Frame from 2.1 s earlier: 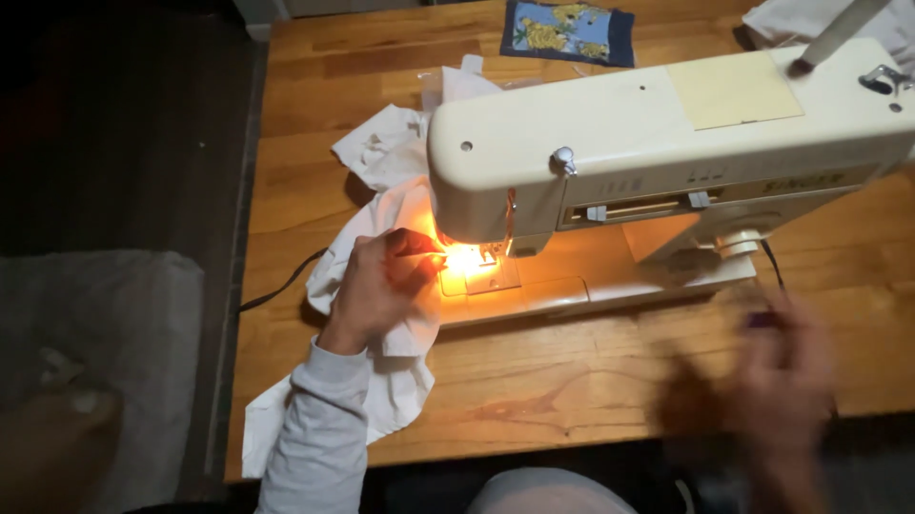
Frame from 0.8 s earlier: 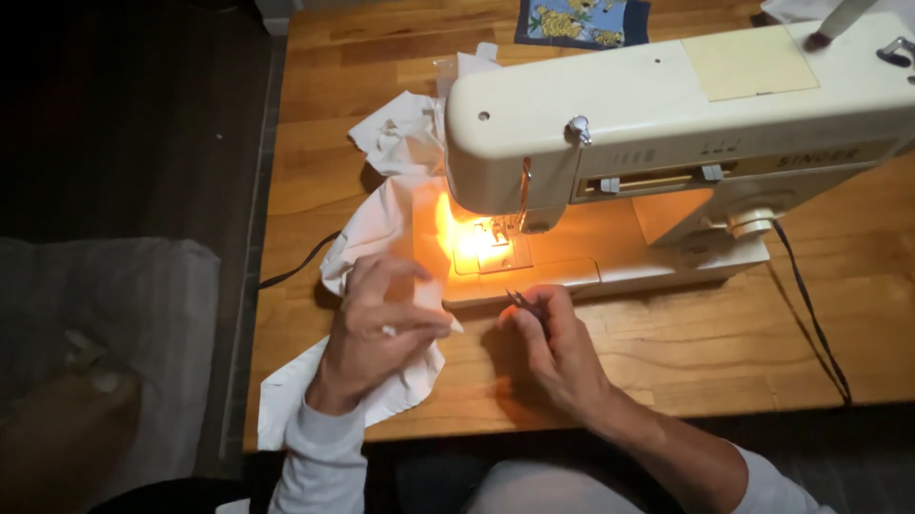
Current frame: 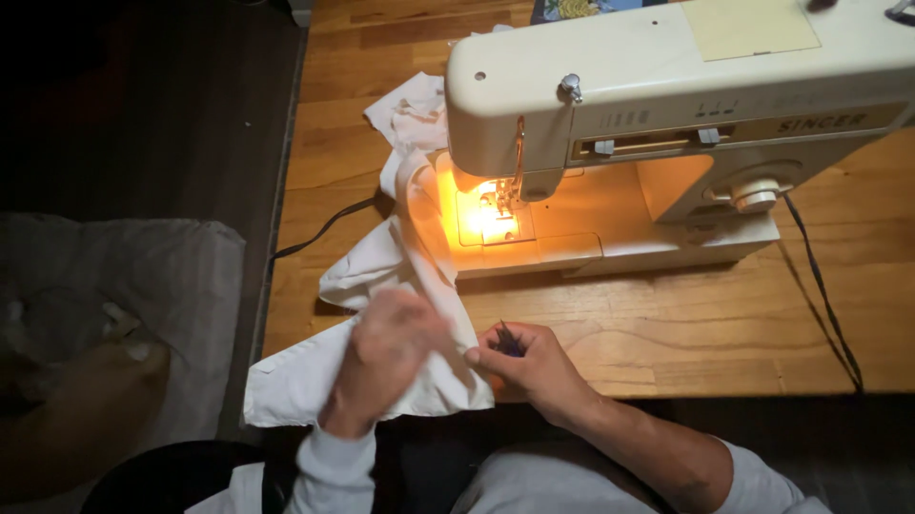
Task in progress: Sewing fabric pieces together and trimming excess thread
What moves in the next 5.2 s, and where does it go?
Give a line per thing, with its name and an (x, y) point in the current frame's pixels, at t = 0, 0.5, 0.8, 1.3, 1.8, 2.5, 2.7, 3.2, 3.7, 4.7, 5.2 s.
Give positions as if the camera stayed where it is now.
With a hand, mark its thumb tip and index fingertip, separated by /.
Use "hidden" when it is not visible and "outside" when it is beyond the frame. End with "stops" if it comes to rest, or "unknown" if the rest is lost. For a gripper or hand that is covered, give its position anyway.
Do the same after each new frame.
large white fabric piece: (407, 293) (417, 330) (423, 343) (423, 340) (426, 347) (442, 332) (445, 332) (456, 331) (463, 325) (458, 327) (453, 326)
dark blue thread snips: (509, 341) (526, 360) (534, 328) (529, 322) (535, 355) (535, 351) (523, 299) (516, 295) hidden hidden hidden
left hand: (443, 330)/(448, 329) (426, 239)/(427, 239) (454, 277)/(449, 272) (422, 249)/(408, 238) (403, 213)/(401, 213) (481, 212)/(458, 201) (491, 213)/(457, 180) (479, 247)/(475, 224) (499, 262)/(480, 207) (496, 259)/(478, 203) (491, 247)/(471, 217)
right hand: (467, 354)/(485, 361) (497, 366)/(510, 371) (486, 344)/(502, 312) (488, 323)/(490, 326) (502, 365)/(508, 367) (535, 351)/(517, 326) (533, 280)/(503, 252) (521, 275)/(497, 253) (579, 189)/(587, 213) (531, 174)/(542, 205) (513, 207)/(540, 238)

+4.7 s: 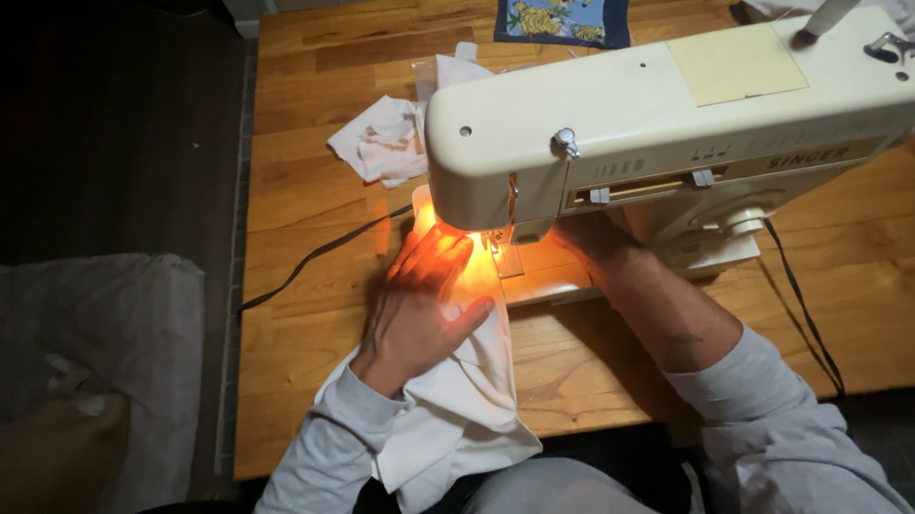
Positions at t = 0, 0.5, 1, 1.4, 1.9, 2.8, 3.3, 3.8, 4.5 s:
left hand: (490, 301)/(467, 244) (485, 291)/(461, 260) (479, 245)/(451, 271) (491, 243)/(458, 259) (458, 258)/(440, 271) (456, 252)/(438, 263) (441, 222)/(434, 233) (455, 224)/(434, 231) (445, 222)/(428, 229)
right hand: (518, 209)/(531, 239) (502, 245)/(532, 273) (521, 264)/(534, 284) (534, 265)/(544, 287) (529, 257)/(536, 267) (477, 329)/(501, 318) (466, 292)/(493, 295) (506, 324)/(461, 278) (500, 330)/(483, 315)

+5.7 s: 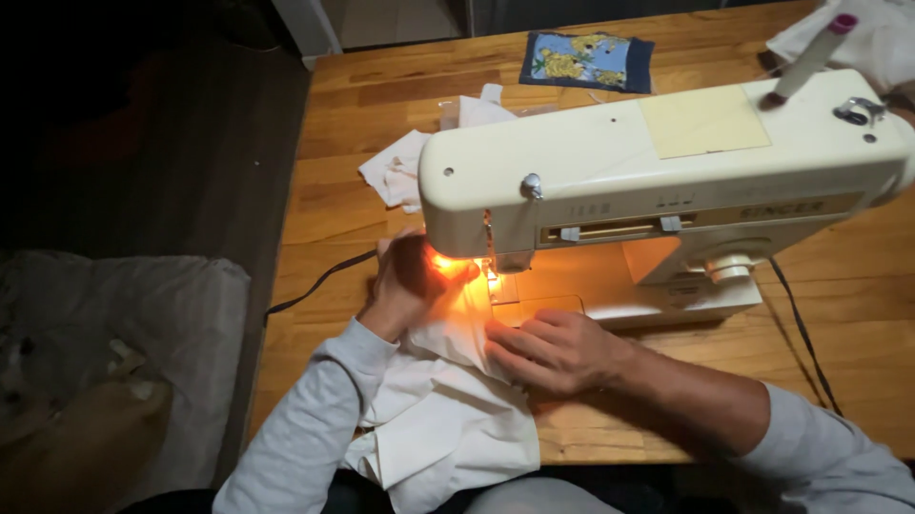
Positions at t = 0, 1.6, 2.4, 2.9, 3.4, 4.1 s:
dark blue thread snips: hidden hidden hidden (780, 306) (786, 328) (786, 328)
left hand: (475, 275)/(458, 260) (494, 324)/(466, 268) (490, 321)/(459, 268) (480, 323)/(462, 272) (486, 316)/(466, 264) (481, 304)/(472, 257)
right hand: (505, 358)/(489, 347) (564, 232)/(571, 237) (569, 270)/(574, 262) (789, 325)/(795, 298) (545, 364)/(524, 335) (500, 350)/(489, 341)

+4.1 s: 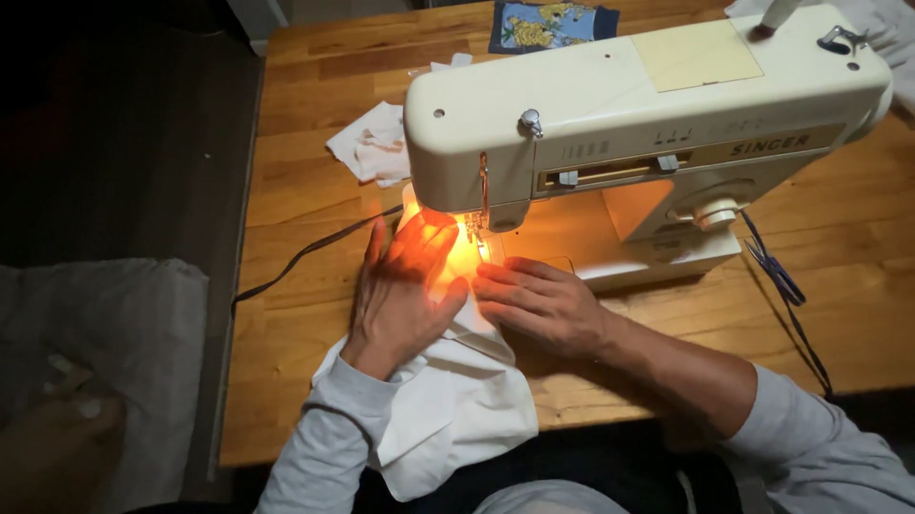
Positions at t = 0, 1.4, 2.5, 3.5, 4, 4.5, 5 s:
large white fabric piece: (446, 368) (437, 365) (429, 357) (431, 350) stops
left hand: (470, 276)/(458, 228) (464, 266)/(450, 225) (461, 253)/(445, 194) (449, 236)/(447, 179) (451, 256)/(454, 211) (457, 251)/(453, 195) (447, 254)/(449, 189)
right hand: (495, 318)/(482, 310) (493, 298)/(474, 285) (491, 305)/(472, 295) (493, 304)/(476, 289) (481, 305)/(476, 279) (489, 318)/(474, 265) (498, 299)/(482, 282)

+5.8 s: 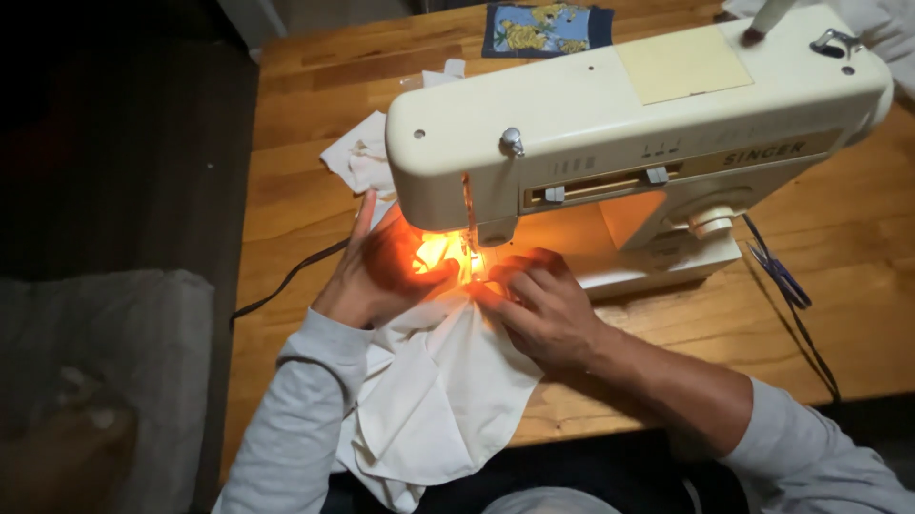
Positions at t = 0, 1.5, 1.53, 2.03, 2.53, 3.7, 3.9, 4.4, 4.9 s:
large white fabric piece: (429, 354) (430, 338) (430, 338) (434, 334) (430, 333) (434, 324) (424, 324) stops
left hand: (460, 264)/(451, 202) (443, 237)/(438, 181) (443, 238)/(437, 180) (459, 261)/(447, 203) (445, 250)/(445, 195) (479, 266)/(466, 206) (480, 268)/(451, 191) (477, 276)/(447, 176) (487, 276)/(454, 181)
right hand: (493, 298)/(475, 289) (503, 309)/(494, 295) (503, 309)/(493, 295) (502, 310)/(495, 300) (501, 308)/(490, 301) (761, 210)/(840, 165) (736, 225)/(738, 176) (725, 219)/(740, 188) (727, 214)/(737, 191)

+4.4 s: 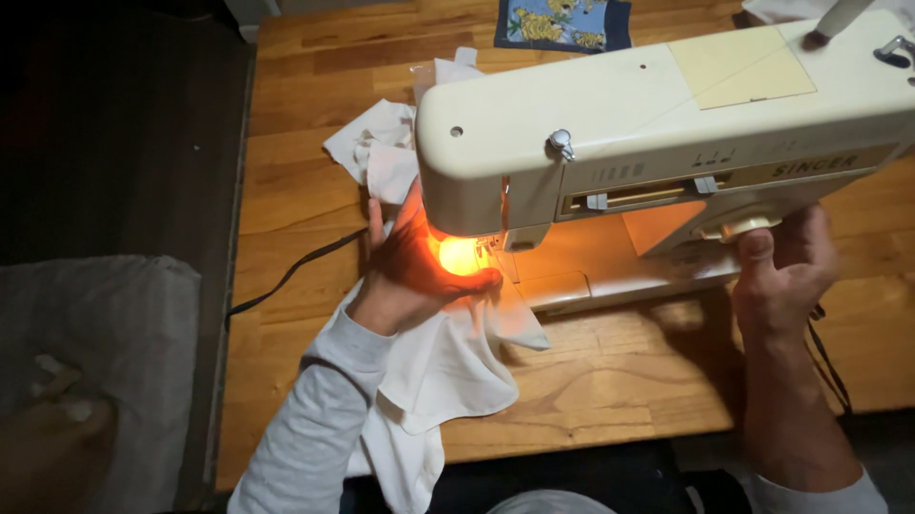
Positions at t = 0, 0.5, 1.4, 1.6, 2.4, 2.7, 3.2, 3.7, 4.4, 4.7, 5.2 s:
left hand: (494, 282)/(463, 174) (502, 281)/(469, 179) (508, 281)/(476, 212) (508, 279)/(493, 218) (507, 282)/(471, 240) (507, 284)/(472, 242) (468, 264)/(459, 228) (402, 106)/(459, 92) (475, 265)/(461, 234) (453, 239)/(435, 238) (420, 258)/(414, 251)
right hand: (755, 231)/(767, 197) (758, 226)/(764, 200) (755, 230)/(765, 197) (756, 230)/(765, 194) (755, 227)/(767, 194) (756, 229)/(762, 197) (767, 234)/(767, 198) (794, 237)/(769, 193) (528, 251)/(548, 269) (527, 214)/(539, 218) (705, 279)/(708, 249)

